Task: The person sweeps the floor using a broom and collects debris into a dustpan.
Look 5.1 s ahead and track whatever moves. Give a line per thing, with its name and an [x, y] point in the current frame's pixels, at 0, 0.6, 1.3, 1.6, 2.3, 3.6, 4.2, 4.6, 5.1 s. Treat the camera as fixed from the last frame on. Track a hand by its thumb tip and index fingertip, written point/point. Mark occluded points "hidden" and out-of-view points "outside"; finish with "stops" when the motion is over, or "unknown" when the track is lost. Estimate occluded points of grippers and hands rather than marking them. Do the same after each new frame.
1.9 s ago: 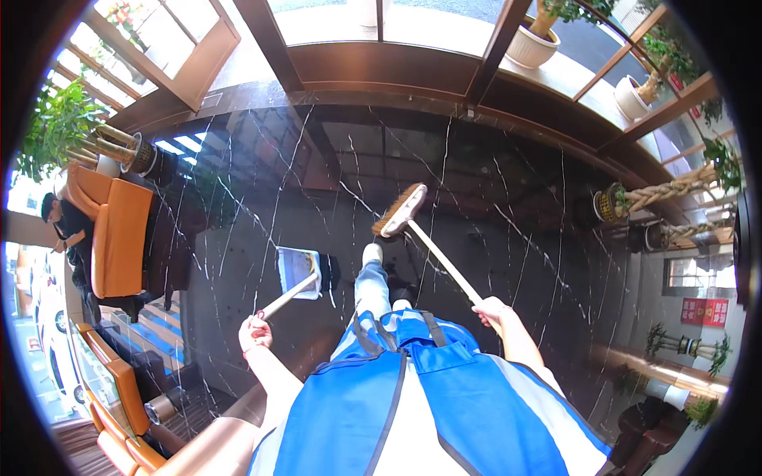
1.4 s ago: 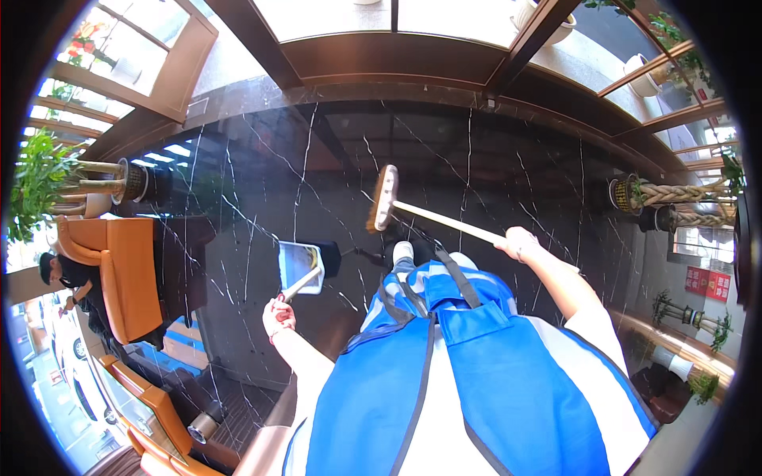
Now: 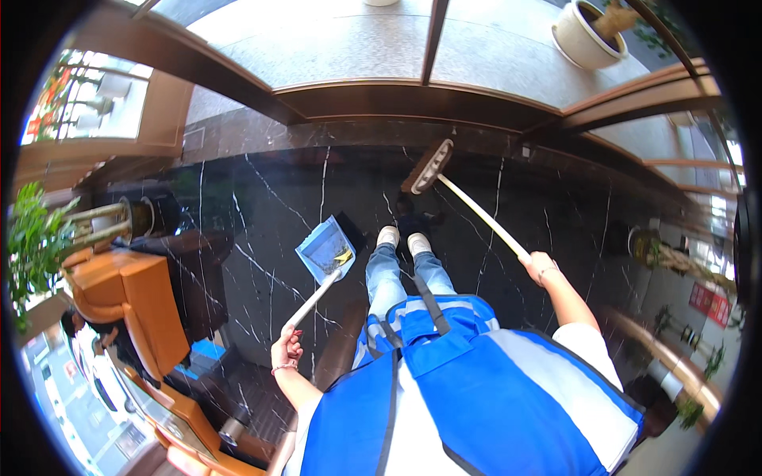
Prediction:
long-handled broom with brown bristles: [431, 168] [405, 164] [548, 230] [554, 193] [535, 284] [531, 316] [506, 303] [359, 276] [395, 278]
blue long-handled dustpan: [326, 250] [343, 240] [424, 225] [450, 213] [422, 234] [435, 293] [411, 323] [354, 341] [324, 353]
left hand: [290, 329]/[293, 326] [273, 310]/[277, 309] [321, 268]/[333, 273] [339, 259]/[347, 256] [327, 244]/[332, 246] [336, 354]/[339, 351] [321, 402]/[328, 401] [300, 415]/[302, 408] [299, 423]/[300, 418]
right hand: [522, 259]/[532, 267] [497, 223]/[510, 227] [559, 344]/[559, 354] [557, 317]/[553, 326] [502, 392]/[497, 402] [526, 413]/[526, 419] [524, 395]/[528, 394] [436, 340]/[440, 335] [510, 351]/[517, 345]

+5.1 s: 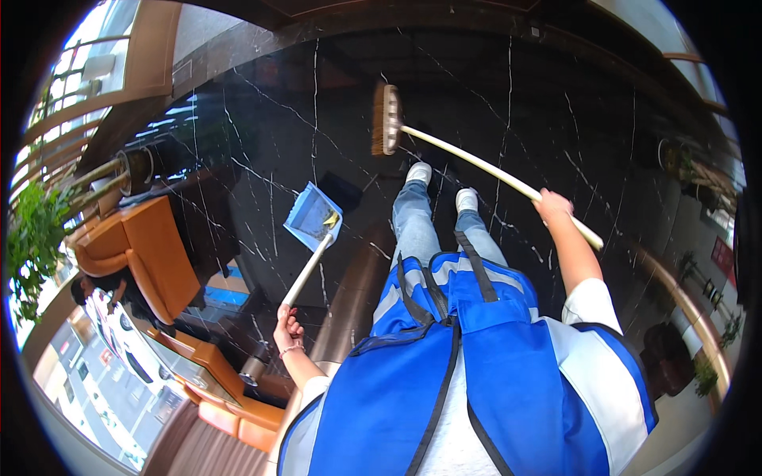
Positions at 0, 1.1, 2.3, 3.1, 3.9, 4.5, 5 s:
long-handled broom with brown bristles: [388, 120] [573, 160] [597, 106] [556, 28] [563, 74] [567, 53] [582, 151]
blue long-handled dustpan: [313, 217] [448, 148] [470, 42] [482, 50] [493, 57] [506, 68] [507, 132]
left hand: [284, 311]/[287, 306] [355, 205]/[360, 209] [380, 58]/[377, 71] [365, 52]/[362, 66] [376, 32]/[371, 49] [383, 45]/[377, 64] [414, 155]/[408, 168]
right hand: [537, 202]/[544, 198] [575, 302]/[573, 311] [604, 238]/[602, 253] [561, 138]/[557, 157] [546, 204]/[537, 221] [557, 167]/[553, 183] [567, 287]/[562, 296]

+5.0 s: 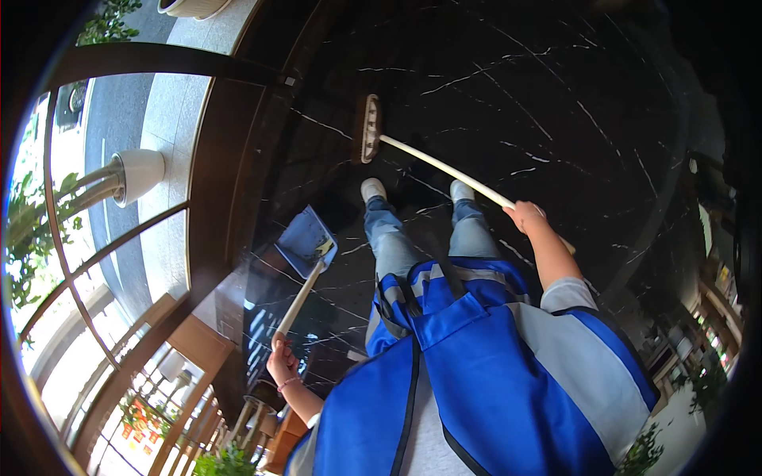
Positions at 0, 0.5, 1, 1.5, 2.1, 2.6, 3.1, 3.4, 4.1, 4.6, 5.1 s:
long-handled broom with brown bristles: [370, 130] [413, 135] [393, 146] [414, 164] [446, 145] [525, 83] [453, 20] outside [408, 6] [471, 18] outside
blue long-handled dustpan: [307, 243] [386, 241] [399, 261] [374, 279] [420, 259] [457, 184] [414, 111] [366, 97] [366, 100] [378, 107] [386, 80]
left hand: [277, 340]/[286, 341] [340, 355]/[344, 349] [363, 363]/[368, 357] [371, 358]/[379, 355] [434, 382]/[437, 374] [452, 324]/[454, 316] [397, 225]/[407, 231] [371, 201]/[375, 206] [359, 202]/[358, 206] [350, 202]/[346, 214] [352, 166]/[362, 175]
right hand: [505, 207]/[517, 212] [530, 240]/[537, 238] [534, 185]/[547, 181] [565, 208]/[578, 202] [572, 114]/[575, 104] [651, 120]/[660, 121] [601, 96]/[612, 111] [469, 11]/[483, 22] [547, 91]/[558, 105] [577, 129]/[588, 149] [561, 107]/[571, 126]

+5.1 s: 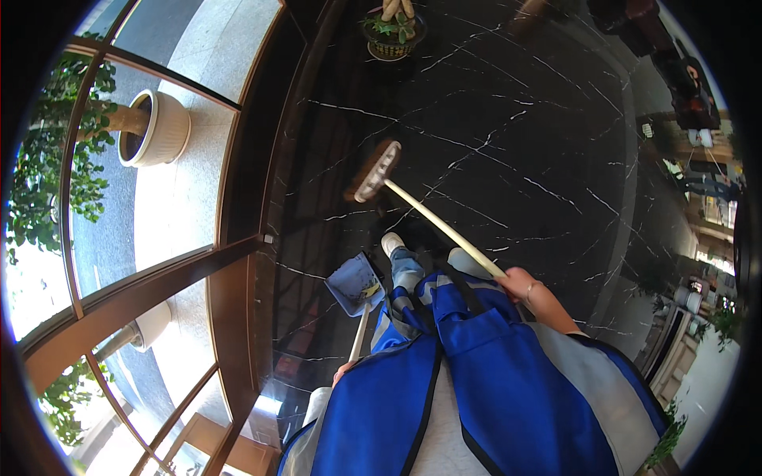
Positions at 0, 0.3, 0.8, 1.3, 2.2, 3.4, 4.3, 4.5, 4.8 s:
long-handled broom with brown bristles: [376, 171] [329, 135] [311, 77] [407, 124] [444, 100] [418, 224] [455, 195] [470, 191] [486, 154]
blue long-handled dustpan: [356, 284] [353, 281] [362, 252] [406, 250] [434, 305] [450, 313] [468, 304] [473, 269] [482, 234]
left hand: [353, 368]/[360, 368] [363, 363]/[362, 367] [411, 366]/[412, 373] [436, 365]/[439, 373] [492, 376]/[498, 381] [500, 377]/[505, 382] [524, 355]/[530, 358] [521, 346]/[522, 352] [512, 310]/[510, 318]
right hand: [495, 277]/[504, 288] [449, 202]/[460, 210] [399, 118]/[408, 126] [531, 183]/[540, 190] [524, 150]/[521, 142] [515, 195]/[509, 192] [565, 122]/[560, 119] [576, 138]/[576, 129] [609, 140]/[616, 141]

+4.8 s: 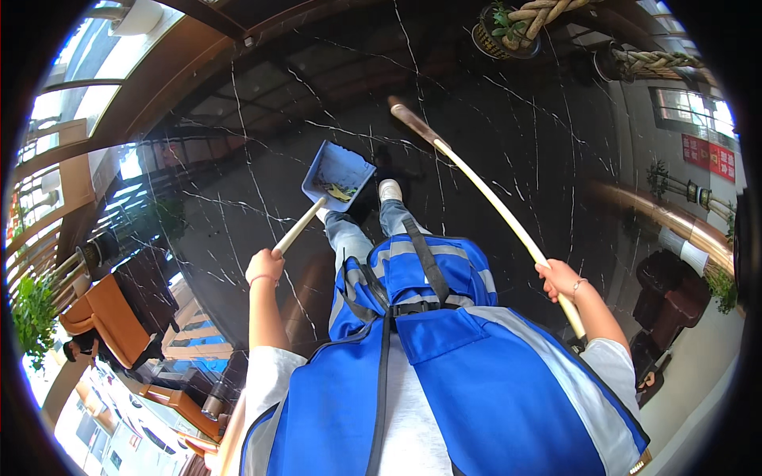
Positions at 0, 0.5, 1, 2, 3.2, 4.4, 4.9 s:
long-handled broom with brown bristles: [418, 126] [446, 131] [389, 106] [353, 153] [339, 182] [358, 171] [385, 131]
blue long-handled dustpan: [337, 176] [336, 170] [307, 167] [296, 173] [284, 179] [279, 197] [280, 195]
left hand: [281, 257]/[274, 263] [293, 248]/[288, 242] [295, 236]/[291, 232] [299, 230]/[296, 228] [268, 229]/[268, 223] [262, 237]/[264, 238] [266, 253]/[265, 256]
right hand: [538, 265]/[544, 275] [492, 209]/[496, 212] [439, 161]/[444, 165] [406, 220]/[412, 214] [399, 259]/[403, 240] [409, 238]/[413, 235] [425, 193]/[432, 196]

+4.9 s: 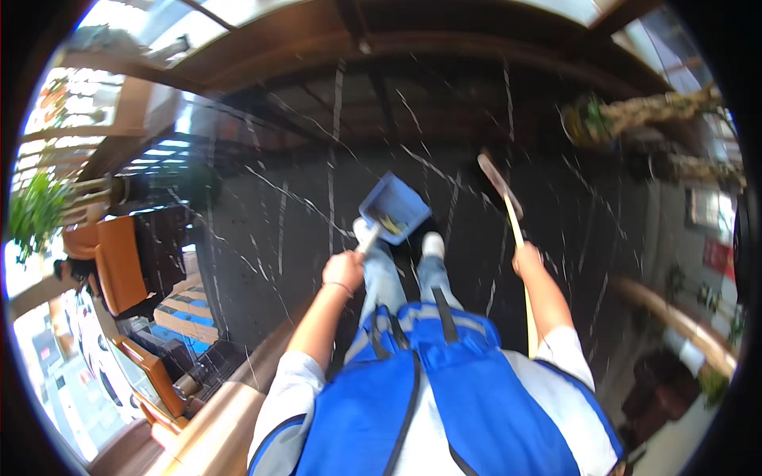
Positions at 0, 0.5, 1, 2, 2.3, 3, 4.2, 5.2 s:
long-handled broom with brown bristles: [500, 186] [454, 179] [416, 200] [472, 213] [530, 254] [505, 336] [633, 277] [674, 148]
blue long-handled dustpan: [394, 208] [384, 202] [386, 206] [402, 215] [430, 205] [544, 173] [604, 185] [633, 181]
left hand: [360, 260]/[355, 263] [350, 261]/[346, 260] [350, 261]/[346, 259] [351, 269]/[347, 264] [370, 250]/[364, 252] [489, 152]/[485, 157] [581, 179]/[580, 185] [639, 221]/[636, 223]
right hand: [520, 251]/[522, 254] [480, 254]/[485, 250] [475, 295]/[477, 286] [502, 309]/[507, 299] [523, 342]/[523, 341] [471, 364]/[469, 363] [602, 350]/[602, 354] [671, 211]/[668, 215]

